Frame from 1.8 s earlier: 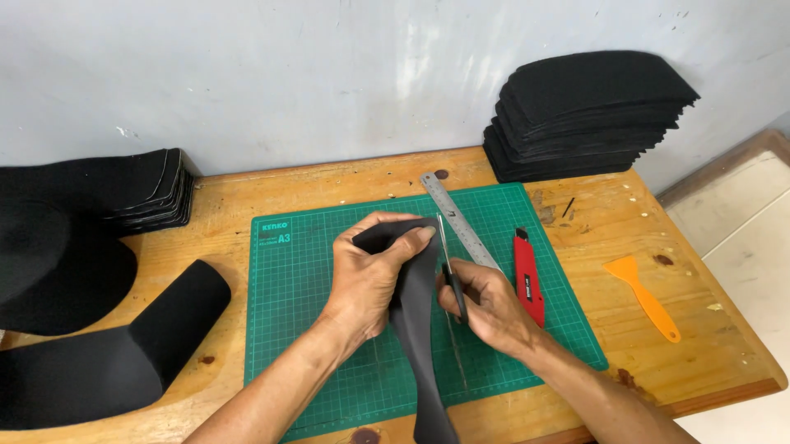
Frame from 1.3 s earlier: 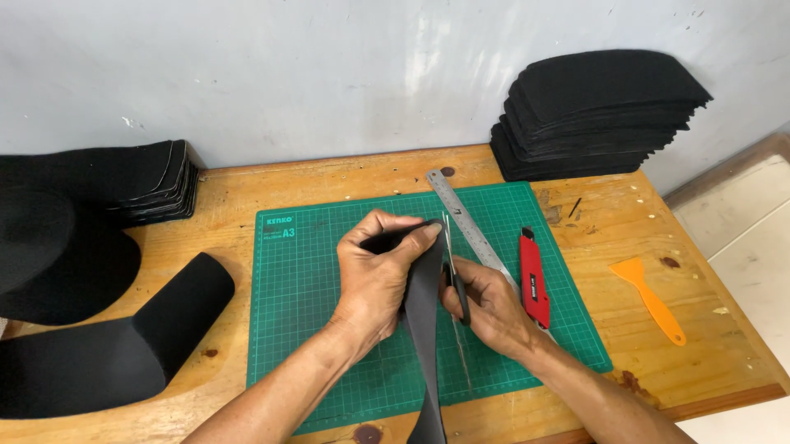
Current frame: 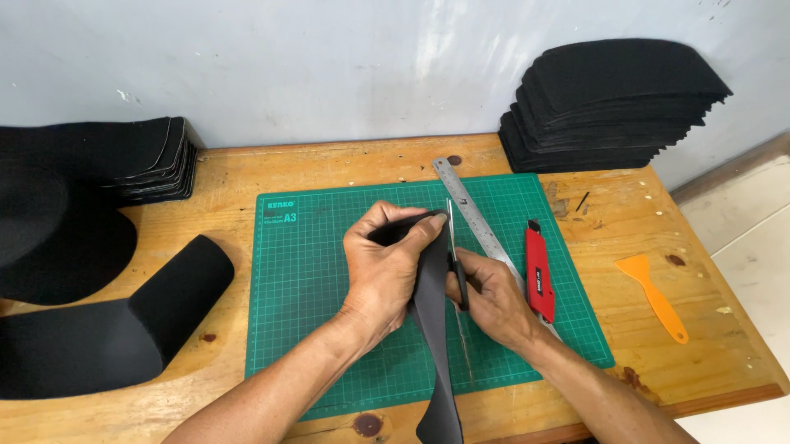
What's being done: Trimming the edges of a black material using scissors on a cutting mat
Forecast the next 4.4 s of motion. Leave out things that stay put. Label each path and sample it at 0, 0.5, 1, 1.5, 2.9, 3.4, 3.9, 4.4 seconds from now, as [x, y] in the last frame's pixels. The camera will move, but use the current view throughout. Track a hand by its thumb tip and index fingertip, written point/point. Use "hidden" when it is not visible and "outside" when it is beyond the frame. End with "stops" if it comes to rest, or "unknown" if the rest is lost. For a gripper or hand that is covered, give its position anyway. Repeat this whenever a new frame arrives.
black fabric strip: [431, 318] [431, 318] [428, 315] [428, 316] [403, 320] [400, 303] [364, 321] [371, 320]
black-handled scissors: [457, 259] [458, 259] [461, 256] [455, 256] [451, 247] [518, 218] [523, 222] [477, 235]
left hand: [445, 217]/[428, 215] [444, 217]/[429, 213] [442, 211]/[426, 208] [441, 214]/[428, 213] [432, 214]/[412, 197] [383, 233]/[371, 190] [389, 243]/[388, 217] [420, 249]/[424, 220]
right hand: [438, 273]/[449, 298] [437, 272]/[449, 297] [446, 267]/[454, 294] [435, 270]/[447, 292] [452, 274]/[478, 250] [488, 236]/[519, 220] [493, 241]/[524, 206] [461, 265]/[484, 230]

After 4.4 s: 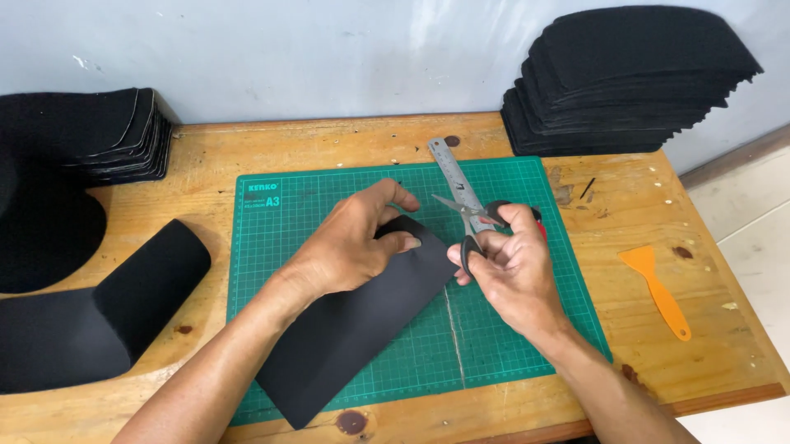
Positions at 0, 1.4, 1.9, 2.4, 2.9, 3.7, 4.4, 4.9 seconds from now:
black fabric strip: [355, 316] [362, 302] [353, 278] [324, 246] [329, 249] [332, 250] [331, 256] [336, 266]
black-handled scissors: [473, 224] [483, 217] [509, 213] [455, 257] [453, 260] [451, 257] [451, 261] [446, 264]
left hand: [409, 240]/[414, 208] [407, 230]/[409, 195] [399, 210]/[386, 167] [362, 182]/[348, 132] [369, 190]/[359, 139] [370, 192]/[361, 145] [369, 198]/[364, 151] [382, 210]/[381, 170]
right hand: [455, 257]/[481, 218] [460, 243]/[487, 216] [488, 234]/[489, 230] [455, 270]/[455, 303] [446, 281]/[454, 307] [446, 278]/[454, 302] [442, 279]/[450, 300] [432, 290]/[456, 304]

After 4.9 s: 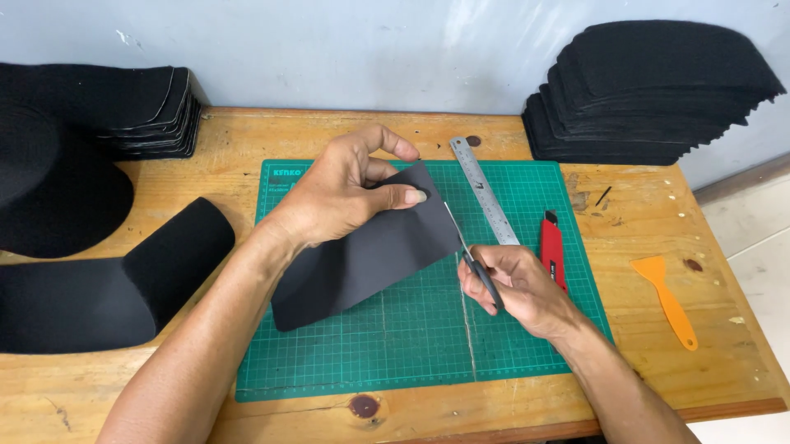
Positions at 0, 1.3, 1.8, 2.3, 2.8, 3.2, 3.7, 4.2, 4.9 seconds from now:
black fabric strip: [363, 252] [371, 271] [397, 270] [412, 267] [412, 269] [410, 266] [421, 298] [426, 291] [429, 290]
black-handled scissors: [470, 257] [482, 239] [500, 228] [481, 240] [481, 236] [483, 238] [494, 226] [502, 219] [511, 219]
left hand: [412, 200]/[412, 162] [433, 211]/[434, 198] [437, 203]/[417, 189] [447, 194]/[416, 186] [446, 196]/[417, 188] [445, 200]/[417, 188] [469, 295]/[460, 209] [464, 251]/[455, 244] [477, 230]/[478, 227]
right hand: [455, 280]/[477, 296] [465, 259]/[470, 281] [500, 239]/[477, 265] [472, 256]/[464, 279] [470, 253]/[468, 279] [471, 255]/[469, 278] [472, 255]/[487, 220] [478, 241]/[508, 212] [481, 239]/[512, 221]

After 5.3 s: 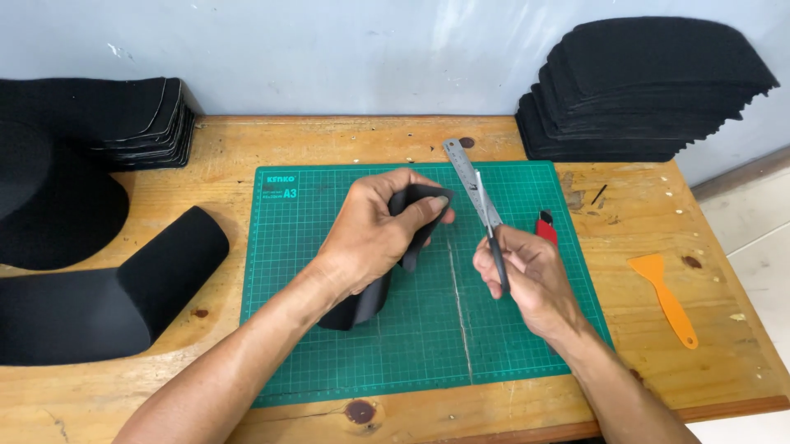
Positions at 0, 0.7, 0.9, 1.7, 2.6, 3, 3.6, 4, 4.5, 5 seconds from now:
black fabric strip: [393, 263] [393, 265] [393, 265] [407, 276] [417, 283] [413, 282] [411, 283] [404, 276] [393, 272] [391, 273]
black-handled scissors: [491, 234] [471, 248] [472, 248] [471, 249] [473, 251] [472, 253] stops
left hand: [442, 204]/[450, 199] [437, 204]/[449, 200] [441, 207]/[453, 203] [455, 210]/[468, 214] [458, 211]/[471, 215] [456, 217]/[472, 223] [455, 221]/[474, 226] [452, 223]/[471, 226] [441, 217]/[457, 222] [440, 215]/[458, 222]
right hand: [473, 257]/[481, 272] [451, 268]/[468, 288] [454, 269]/[469, 289] [453, 269]/[462, 289] [452, 268]/[454, 294] [449, 268]/[455, 294] [454, 268]/[458, 290] [451, 267]/[457, 291] [450, 274]/[457, 295] [453, 277]/[458, 296]

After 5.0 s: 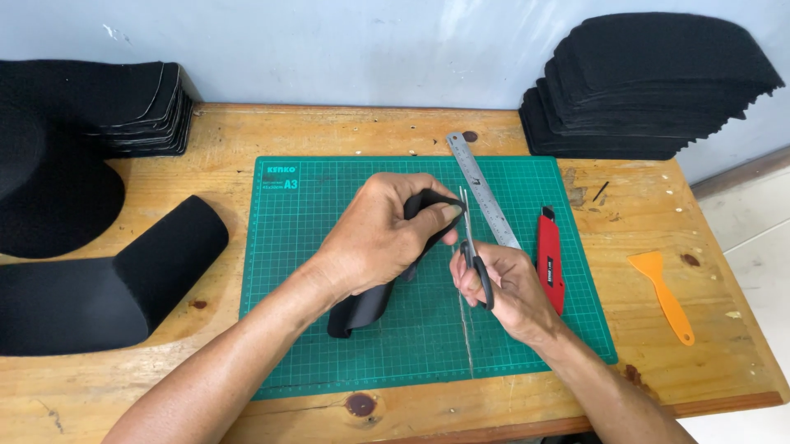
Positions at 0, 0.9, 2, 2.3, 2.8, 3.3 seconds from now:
black fabric strip: [395, 266] [380, 262] [367, 260] [366, 261] [362, 259] [358, 259]
black-handled scissors: [473, 250] [468, 255] [465, 263] stops
left hand: [445, 209]/[464, 216] [438, 217]/[453, 226] [428, 226]/[443, 237] [426, 228]/[437, 241] [423, 231]/[432, 241] [419, 233]/[429, 240]
right hand: [457, 272]/[461, 291] [455, 283]/[461, 299] [449, 288]/[461, 304] [449, 291]/[465, 306] [450, 293]/[468, 308] [449, 295]/[474, 309]

